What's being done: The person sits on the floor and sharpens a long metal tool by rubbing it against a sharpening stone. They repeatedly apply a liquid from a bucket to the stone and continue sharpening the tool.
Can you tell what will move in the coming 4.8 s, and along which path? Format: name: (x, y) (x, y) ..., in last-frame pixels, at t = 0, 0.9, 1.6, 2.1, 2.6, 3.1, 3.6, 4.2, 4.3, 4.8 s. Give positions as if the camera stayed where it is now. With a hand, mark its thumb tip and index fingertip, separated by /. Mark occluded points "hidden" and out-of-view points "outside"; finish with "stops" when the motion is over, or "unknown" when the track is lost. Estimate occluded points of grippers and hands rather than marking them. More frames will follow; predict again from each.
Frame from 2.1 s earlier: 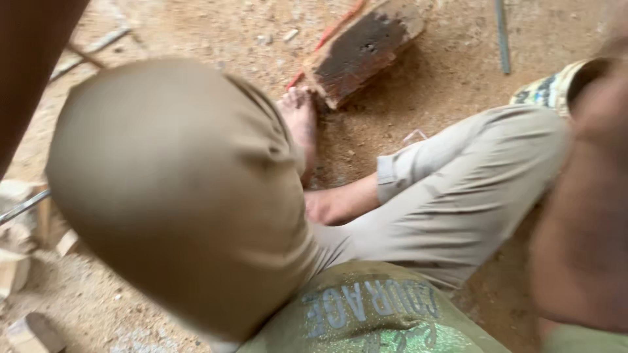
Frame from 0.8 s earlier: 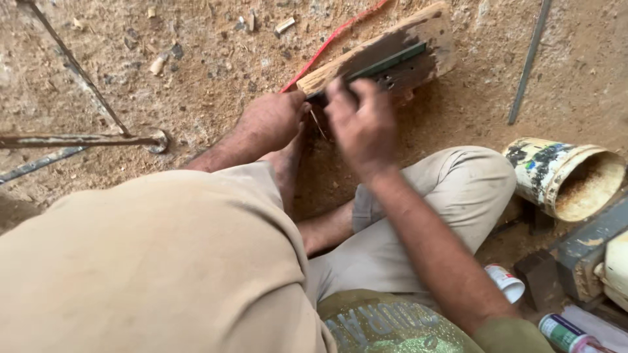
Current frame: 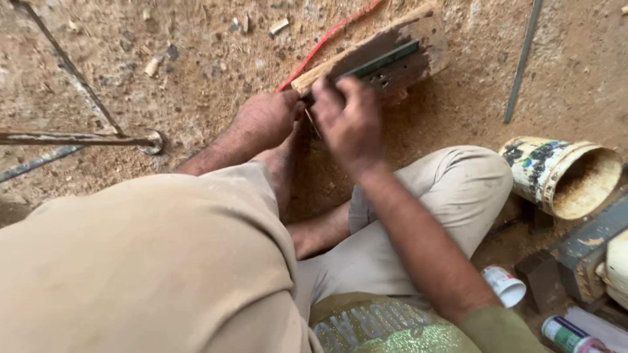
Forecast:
small dark sharpening stone: (330, 94) hidden (333, 95) (371, 74) (409, 52) (423, 52) (416, 54) (409, 56) (408, 56) (419, 52)
right hand: (328, 88)/(344, 86) (364, 71)/(384, 64) (331, 95)/(341, 78) (341, 89)/(354, 78) (393, 55)/(404, 42) (407, 46)/(422, 38) (376, 73)/(387, 64) (332, 96)/(343, 79) (389, 60)/(399, 43) (403, 46)/(416, 33)

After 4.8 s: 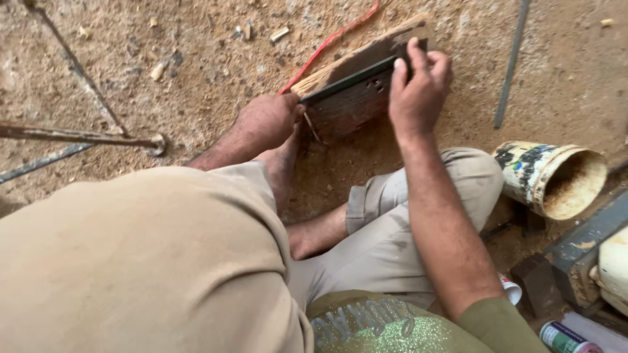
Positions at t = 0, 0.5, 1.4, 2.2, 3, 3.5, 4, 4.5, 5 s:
small dark sharpening stone: (414, 55) (408, 56) hidden (413, 56) (404, 60) (399, 62) (412, 57) (401, 60) (405, 59)
right hand: (399, 49)/(411, 36) (386, 63)/(398, 43) (378, 72)/(390, 58) (397, 53)/(410, 37) (377, 68)/(387, 58) (388, 62)/(402, 44) (397, 58)/(408, 41) (383, 67)/(392, 50) (364, 81)/(371, 68)

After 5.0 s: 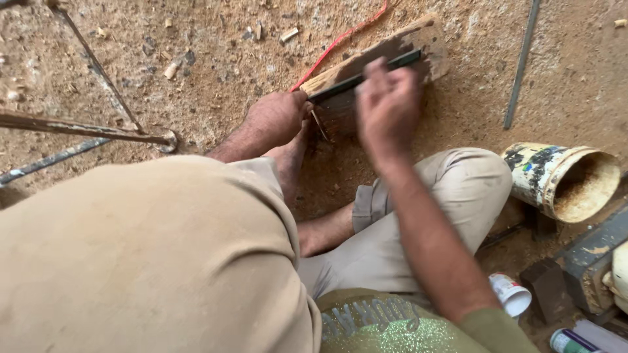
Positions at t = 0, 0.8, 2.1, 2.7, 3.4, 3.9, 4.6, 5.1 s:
small dark sharpening stone: (409, 61) (415, 60) (419, 61) (414, 61) (408, 61) (418, 60) (342, 91) (345, 86)
right hand: (368, 82)/(376, 70) (399, 63)/(412, 48) (403, 58)/(414, 49) (351, 87)/(357, 74) (392, 65)/(402, 52) (401, 61)/(412, 47) (341, 95)/(348, 77) (336, 97)/(341, 81)

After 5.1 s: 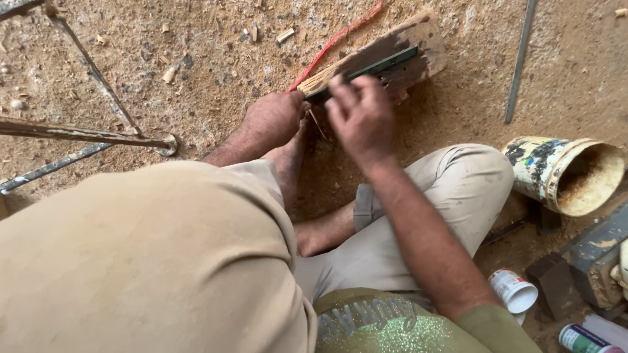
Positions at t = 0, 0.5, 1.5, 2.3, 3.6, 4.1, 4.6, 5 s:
small dark sharpening stone: (341, 90) hidden hidden (332, 95) hidden hidden hidden (403, 60)
right hand: (333, 102)/(338, 86) (350, 90)/(353, 71) (380, 71)/(389, 62) (332, 101)/(333, 80) (380, 74)/(385, 60) (367, 87)/(368, 70) (355, 90)/(360, 74) (391, 67)/(401, 62)

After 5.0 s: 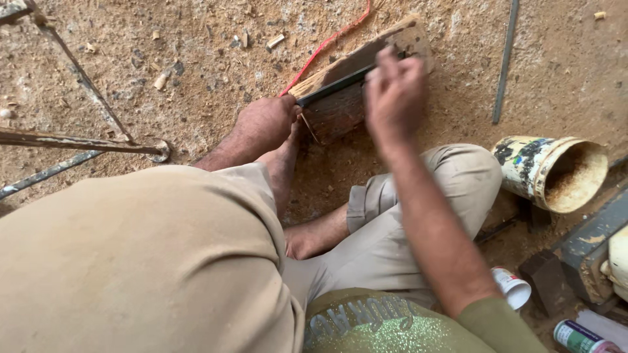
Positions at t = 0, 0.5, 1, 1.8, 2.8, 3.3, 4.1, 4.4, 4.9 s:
long dark metal blade: (351, 78) (351, 78) (353, 78) (355, 81) (351, 78) (351, 78) (358, 74) (367, 69) outside
small dark sharpening stone: (391, 60) hidden hidden (409, 61) hidden hidden (432, 48) (417, 68) (397, 106)
left hand: (300, 112)/(289, 115) (300, 110)/(289, 113) (300, 109)/(288, 112) (301, 112)/(290, 115) (302, 109)/(290, 113) (300, 110)/(288, 112) (301, 108)/(289, 110) (305, 98)/(295, 99) outside
right hand: (379, 66)/(388, 62) (363, 78)/(369, 79) (343, 92)/(347, 78) (394, 63)/(406, 48) (371, 72)/(376, 58) (353, 87)/(358, 72) (423, 49)/(435, 37) (396, 92)/(408, 75) (376, 134)/(395, 115)

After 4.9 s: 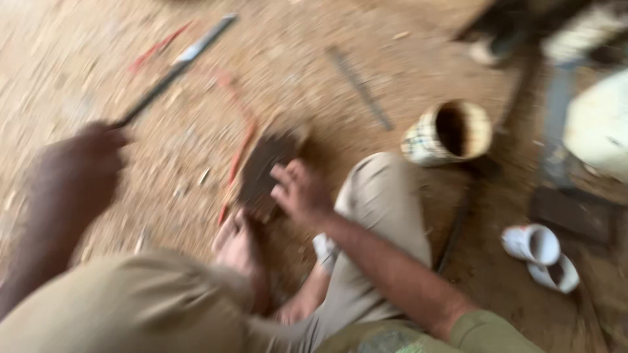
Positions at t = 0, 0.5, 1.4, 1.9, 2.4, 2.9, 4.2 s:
long dark metal blade: (177, 69) (248, 103) (204, 151) (212, 156) (221, 163) (247, 156) (253, 161)
small dark sharpening stone: (282, 169) (248, 202) (255, 179) (255, 179) (255, 179) (255, 179) (268, 163)
left hand: (125, 151)/(129, 142) (101, 59)/(103, 67) (137, 152)/(134, 154) (218, 201)/(207, 202) (185, 209)/(200, 182) (308, 275)/(305, 255) (239, 204)/(245, 209)
right hand: (276, 192)/(276, 174) (260, 230)/(258, 221) (267, 198)/(265, 191) (260, 221)/(260, 193) (256, 200)/(246, 196) (263, 181)/(257, 184) (263, 179)/(264, 157)

